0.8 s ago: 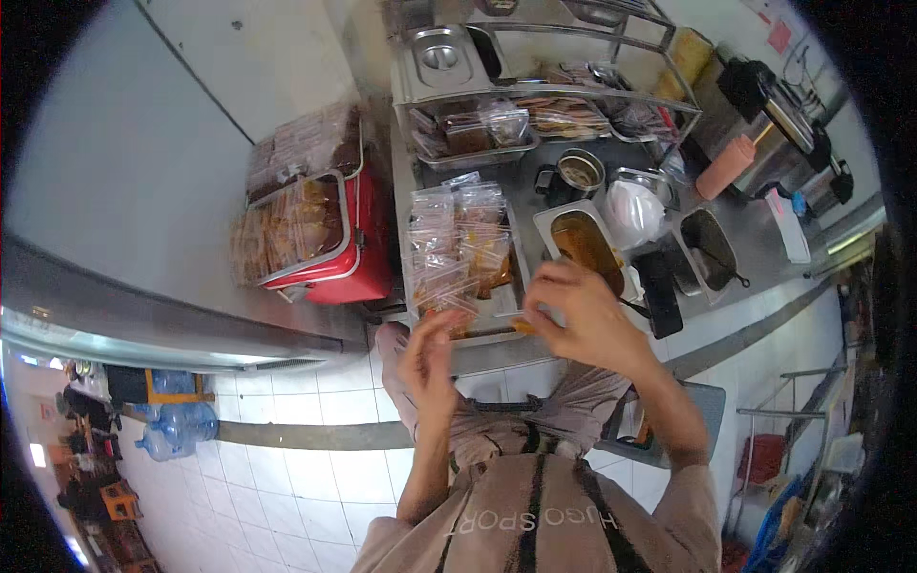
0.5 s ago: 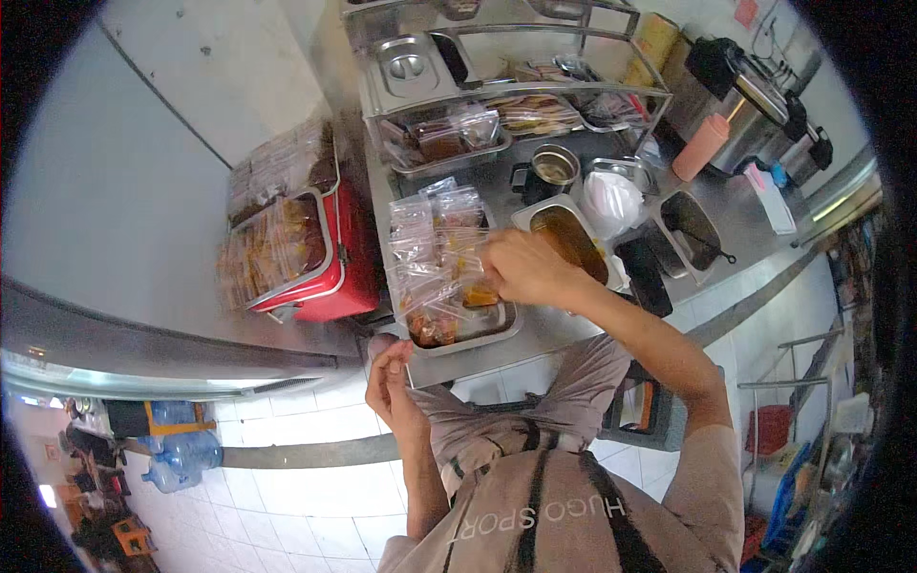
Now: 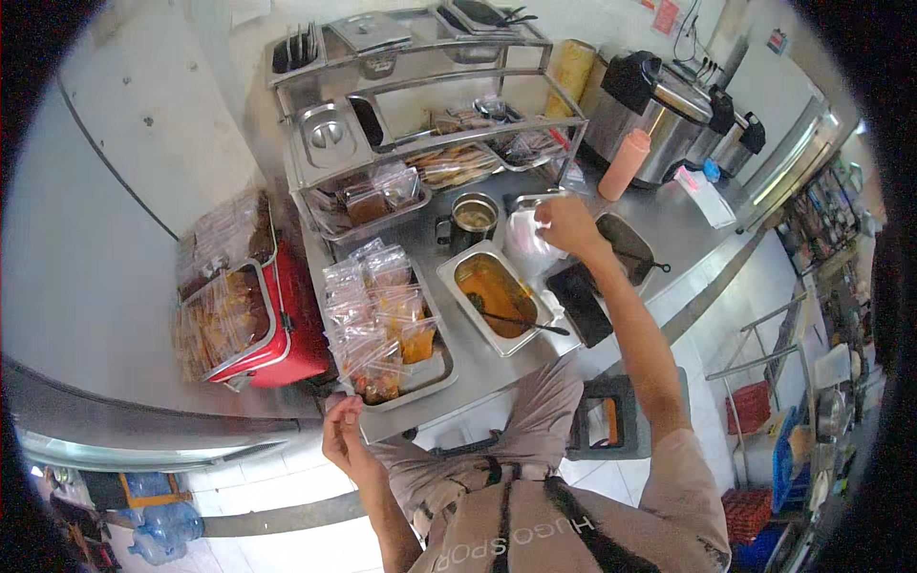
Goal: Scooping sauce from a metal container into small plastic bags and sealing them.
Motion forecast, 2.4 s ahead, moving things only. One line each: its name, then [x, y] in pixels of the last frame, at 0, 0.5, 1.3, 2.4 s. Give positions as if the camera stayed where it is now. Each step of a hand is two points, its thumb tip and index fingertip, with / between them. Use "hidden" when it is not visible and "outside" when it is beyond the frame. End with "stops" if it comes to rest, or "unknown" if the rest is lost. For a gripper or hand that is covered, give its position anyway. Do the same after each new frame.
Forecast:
small empty clear plastic bag: hidden [542, 231] [472, 325] [463, 331]
left hand: [346, 412]/[350, 401] [370, 395]/[373, 387] [465, 341]/[466, 333] [465, 342]/[464, 341]
right hand: [543, 228]/[544, 220] [541, 230]/[549, 221] [490, 335]/[495, 316] [484, 331]/[478, 310]

